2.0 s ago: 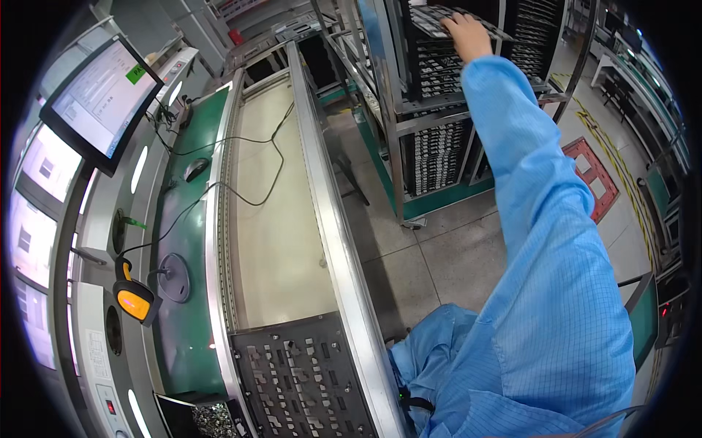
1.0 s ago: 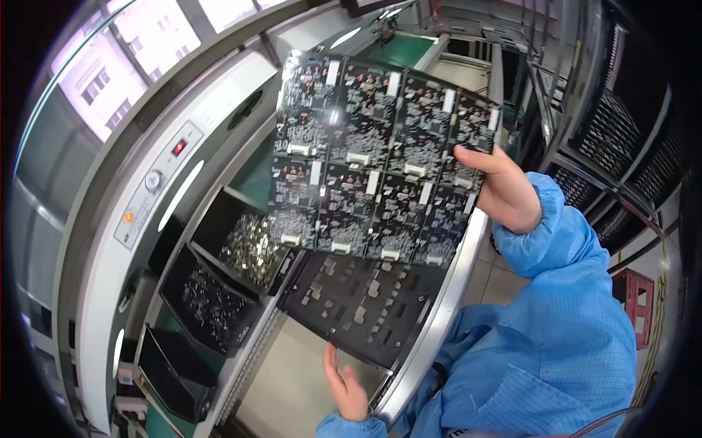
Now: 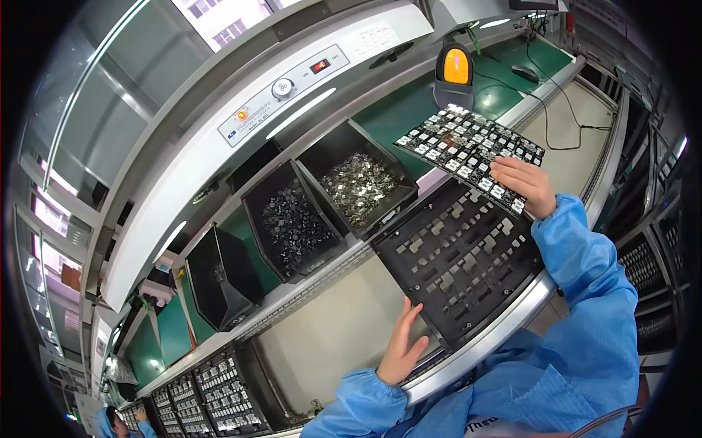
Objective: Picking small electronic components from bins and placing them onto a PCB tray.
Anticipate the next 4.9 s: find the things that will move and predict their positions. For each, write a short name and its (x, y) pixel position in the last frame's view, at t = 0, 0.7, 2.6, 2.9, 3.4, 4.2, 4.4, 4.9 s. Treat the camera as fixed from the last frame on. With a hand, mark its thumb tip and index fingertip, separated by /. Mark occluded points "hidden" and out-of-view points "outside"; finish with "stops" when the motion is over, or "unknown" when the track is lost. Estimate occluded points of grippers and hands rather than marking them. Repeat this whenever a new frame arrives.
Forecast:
black circuit board panel: (472, 151) (476, 146) (464, 124) (465, 125) (476, 134) (436, 251) (458, 285) (461, 254)
black PCB carrier tray: (458, 261) (460, 255) (464, 256) (464, 256) (463, 256) (445, 275) stops
left hand: (426, 339)/(421, 306) (428, 337)/(423, 306) (436, 341)/(433, 314) (435, 341)/(433, 314) (434, 340)/(434, 315) (405, 293)/(399, 255) (396, 302)/(413, 280) (380, 321)/(385, 305)
right hand: (510, 190)/(496, 172) (516, 178)/(501, 163) (517, 147)/(504, 131) (518, 149)/(504, 133) (513, 160)/(503, 144) (502, 301)/(475, 255) (508, 235)/(495, 196) (511, 224)/(503, 211)

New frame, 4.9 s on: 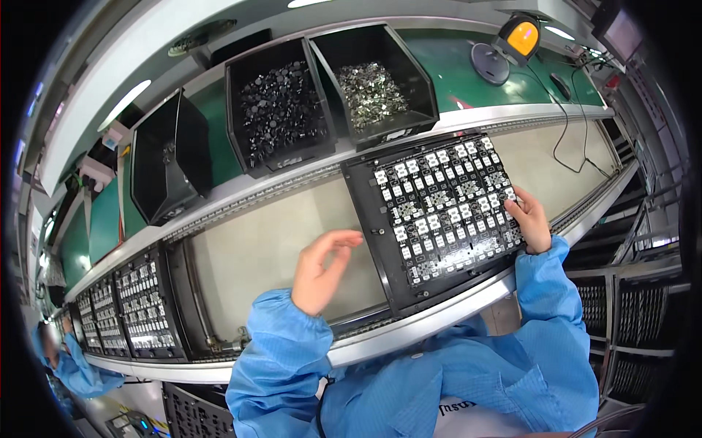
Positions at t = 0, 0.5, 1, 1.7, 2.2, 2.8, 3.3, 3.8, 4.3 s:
black circuit board panel: (448, 208) (437, 216) (426, 219) (440, 219) (430, 218) stops
left hand: (346, 251)/(356, 234) (404, 296)/(413, 270) (406, 307)/(402, 272) (394, 258)/(381, 223) (394, 219)/(370, 174) (328, 266)/(328, 217) (334, 254)/(351, 217) (360, 188)/(361, 173) (348, 185)/(346, 174)
right hand: (505, 201)/(499, 185) (495, 210)/(498, 185) (479, 281)/(462, 248) (510, 264)/(500, 233) (499, 255)/(493, 234) (499, 175)/(494, 167) (465, 141)/(455, 131) (461, 143)/(459, 133) (460, 141)/(463, 137)

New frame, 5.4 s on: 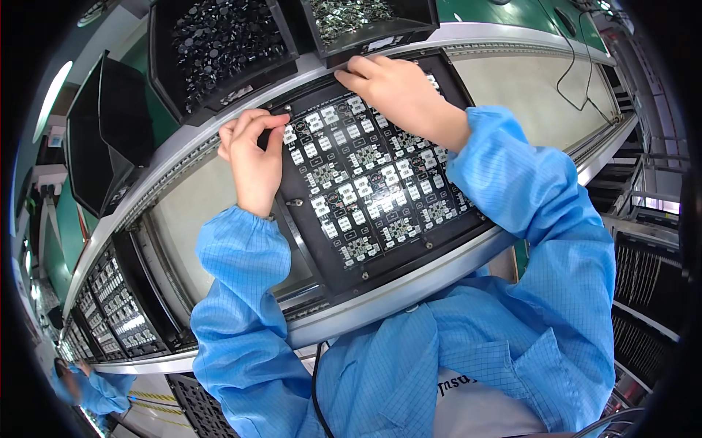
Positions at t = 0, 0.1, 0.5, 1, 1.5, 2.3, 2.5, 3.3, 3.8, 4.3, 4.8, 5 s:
black circuit board panel: (378, 166) (378, 166) (378, 166) (429, 153) (416, 151) stops
black PCB carrier tray: (375, 173) (375, 173) (380, 166) (418, 164) (422, 155) stops
small silver metal component: hidden hidden hidden hidden (346, 15) (369, 93) (368, 96) (362, 92) (346, 94) hidden hidden hidden
small black disc component: hidden hidden hidden hidden (273, 56) (310, 103) (333, 132) (326, 123) (348, 111) (345, 101) (347, 100) hidden
left hand: (280, 128)/(285, 122) (280, 128)/(284, 122) (273, 165)/(255, 130) (323, 130)/(323, 85) (274, 57)/(272, 50) (305, 113)/(307, 93) (326, 140)/(332, 122) (323, 132)/(333, 112) (339, 121)/(346, 105) (341, 107)/(344, 99) (343, 107)/(343, 100) (337, 118)/(348, 103)
right hand: (365, 90)/(347, 74) (362, 93)/(343, 80) (401, 48)/(377, 33) (332, 32)/(324, 25) (361, 12)/(353, 10) (384, 97)/(379, 90) (378, 97)/(377, 92) (371, 99)/(365, 89) (352, 91)/(346, 85) (380, 14)/(366, 11) outside (339, 33)/(337, 36)

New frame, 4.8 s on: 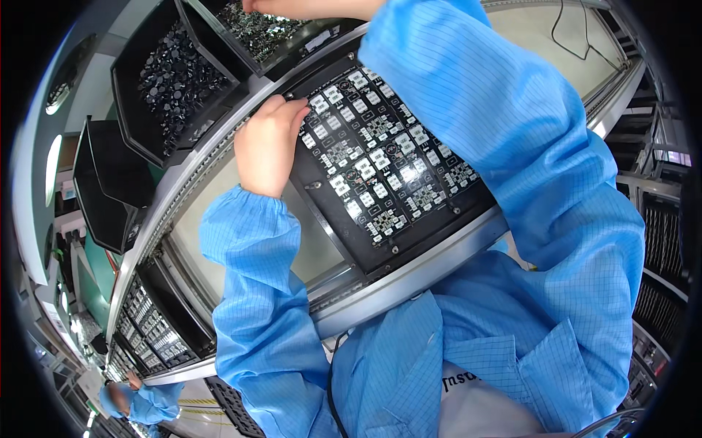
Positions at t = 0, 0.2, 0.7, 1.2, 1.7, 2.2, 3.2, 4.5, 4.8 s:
small black disc component: hidden hidden hidden hidden (234, 119) (306, 187) (323, 192) stops
left hand: (303, 113)/(302, 105) (298, 126)/(306, 108) (196, 84)/(203, 68) (207, 88)/(207, 78) (232, 130)/(230, 108) (302, 194)/(306, 179) (315, 199)/(335, 167) (216, 80)/(217, 65) (212, 80)/(214, 65)
right hand: (264, 1)/(259, 6) (284, 35)/(285, 37) (283, 17)/(281, 15) (325, 159)/(317, 159) (358, 181)/(344, 179) (357, 188)/(340, 187) (294, 30)/(290, 24) (330, 102)/(318, 98) (311, 91)/(295, 81)

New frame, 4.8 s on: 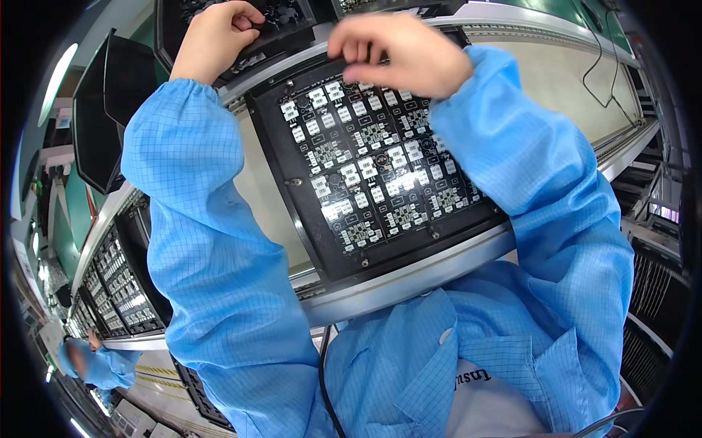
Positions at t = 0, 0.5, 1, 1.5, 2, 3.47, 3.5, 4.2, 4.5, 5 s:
small black disc component: (259, 27) (344, 63) (337, 86) (337, 85) (330, 87) hidden hidden hidden hidden hidden
small black disc component: hidden hidden hidden hidden hidden hidden hidden (353, 85) (356, 155) (368, 156)
left hand: (247, 33)/(253, 19) (325, 65)/(343, 50) (327, 90)/(336, 77) (329, 88)/(335, 78) (322, 92)/(328, 82) (296, 18)/(293, 17) (294, 20)/(290, 19) (347, 83)/(356, 76) (349, 165)/(365, 145) (360, 164)/(369, 149)
right hand: (353, 67)/(341, 52) outside outside outside unknown

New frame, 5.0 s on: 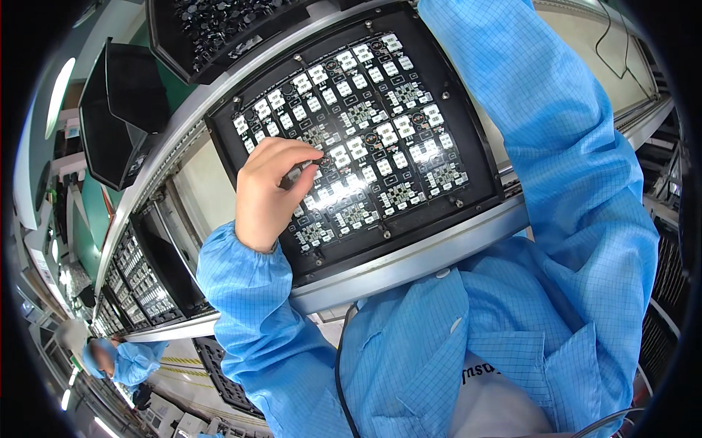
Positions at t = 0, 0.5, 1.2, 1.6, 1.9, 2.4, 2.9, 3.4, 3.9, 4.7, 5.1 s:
small silver metal component: hidden hidden (334, 59) (326, 72) hidden hidden hidden hidden hidden hidden hidden
small black disc component: hidden hidden hidden hidden hidden (291, 61) (321, 65) (319, 66) (324, 63) stops
left hand: (312, 170)/(316, 156) (309, 173)/(318, 158) (224, 50)/(239, 17) (253, 22)/(260, 15) (257, 4)/outside (287, 60)/(293, 29) (313, 69)/(326, 38) (309, 70)/(332, 40) (316, 66)/(348, 41) (315, 65)/(350, 29) (319, 70)/(351, 32)
right hand: outside outside (330, 53)/(327, 48) (336, 68)/(325, 67) (340, 68)/(329, 65) outside outside outside unknown

